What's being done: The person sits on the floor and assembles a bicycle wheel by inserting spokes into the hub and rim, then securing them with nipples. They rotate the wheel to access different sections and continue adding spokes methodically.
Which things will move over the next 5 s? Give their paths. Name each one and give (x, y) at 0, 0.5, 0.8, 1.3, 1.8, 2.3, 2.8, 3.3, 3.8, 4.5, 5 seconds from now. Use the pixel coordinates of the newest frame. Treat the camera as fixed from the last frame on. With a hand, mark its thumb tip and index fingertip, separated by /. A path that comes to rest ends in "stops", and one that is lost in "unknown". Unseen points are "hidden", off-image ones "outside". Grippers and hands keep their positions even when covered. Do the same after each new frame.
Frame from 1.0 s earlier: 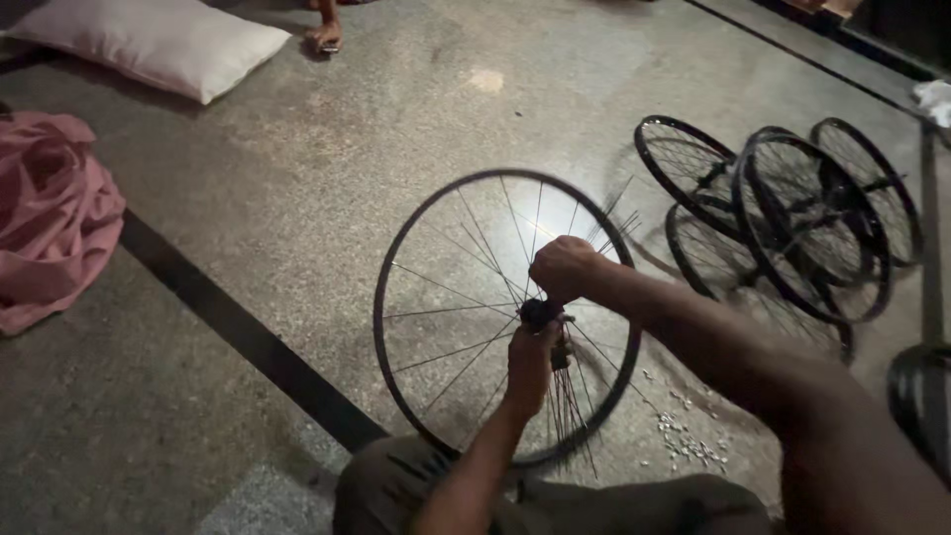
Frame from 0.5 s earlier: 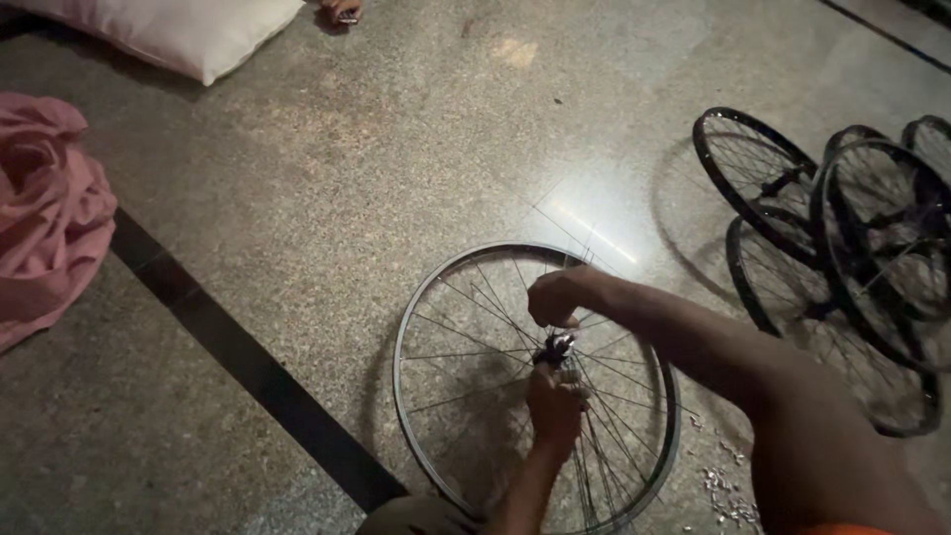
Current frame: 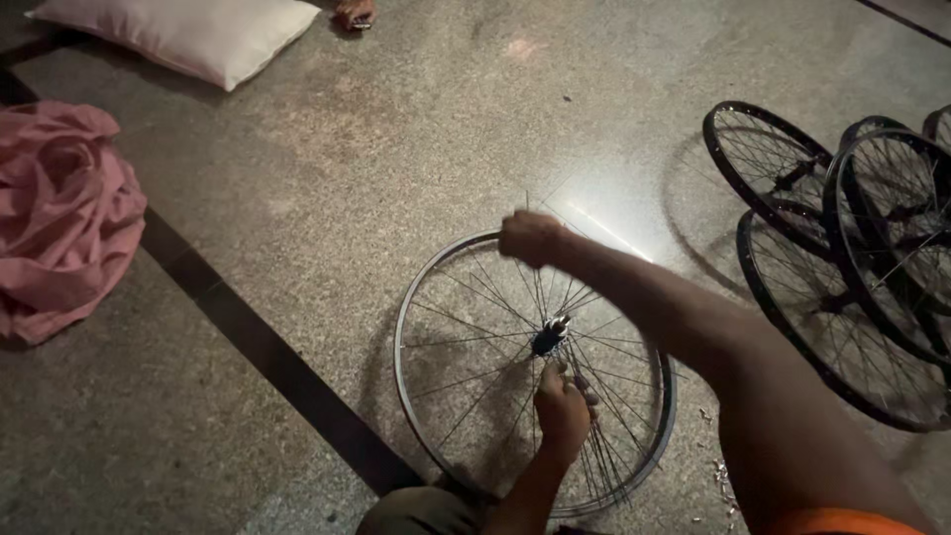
partly laced bicycle wheel: (538, 366) (534, 363) (536, 351) (528, 353) (529, 350) (528, 349) (535, 352) (526, 353) (530, 351) (539, 361) (542, 363)
left hand: (570, 385)/(569, 364) (566, 376)/(565, 362) (561, 362)/(554, 353) (538, 363)/(533, 367) (545, 365)/(532, 366) (538, 368)/(535, 362) (517, 346)/(516, 310) (500, 379)/(492, 377) (543, 379)/(530, 377) (554, 388)/(547, 386) (564, 383)/(554, 387)
right hand: (527, 253)/(527, 249) (566, 209)/(564, 198) (586, 401)/(595, 392) (620, 398)/(620, 390) (608, 406)/(610, 404) (602, 380)/(605, 373) (561, 417)/(572, 421) (558, 412)/(560, 408) (573, 353)/(568, 351) (550, 362)/(551, 374) (569, 384)/(570, 394)

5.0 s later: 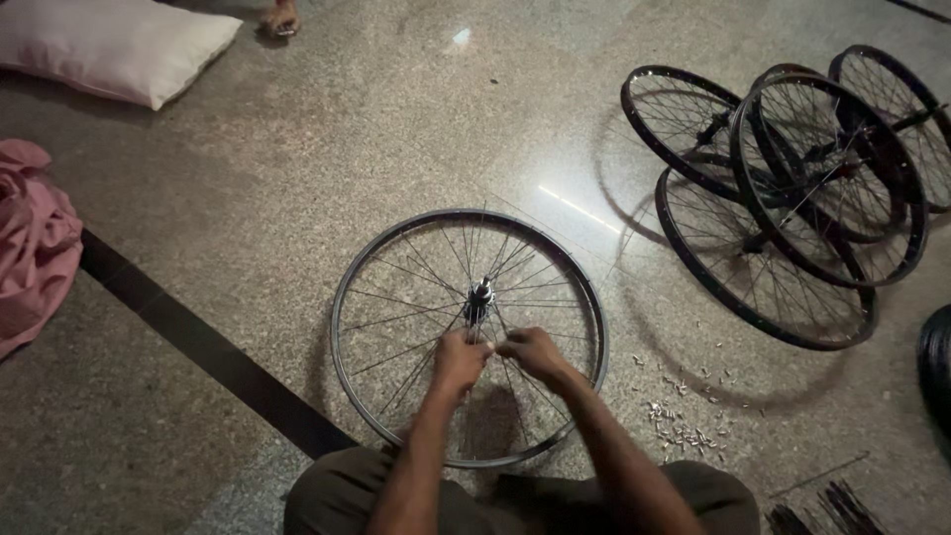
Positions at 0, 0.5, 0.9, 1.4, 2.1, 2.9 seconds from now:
left hand: (491, 346)/(483, 351) (488, 336)/(476, 338) (476, 321)/(473, 339) (464, 327)/(469, 342) (458, 333)/(447, 330) (479, 331)/(483, 335)
right hand: (499, 347)/(504, 357) (569, 327)/(573, 318) (507, 389)/(508, 393) (505, 380)/(511, 359) (526, 358)/(505, 365) (502, 361)/(496, 372)

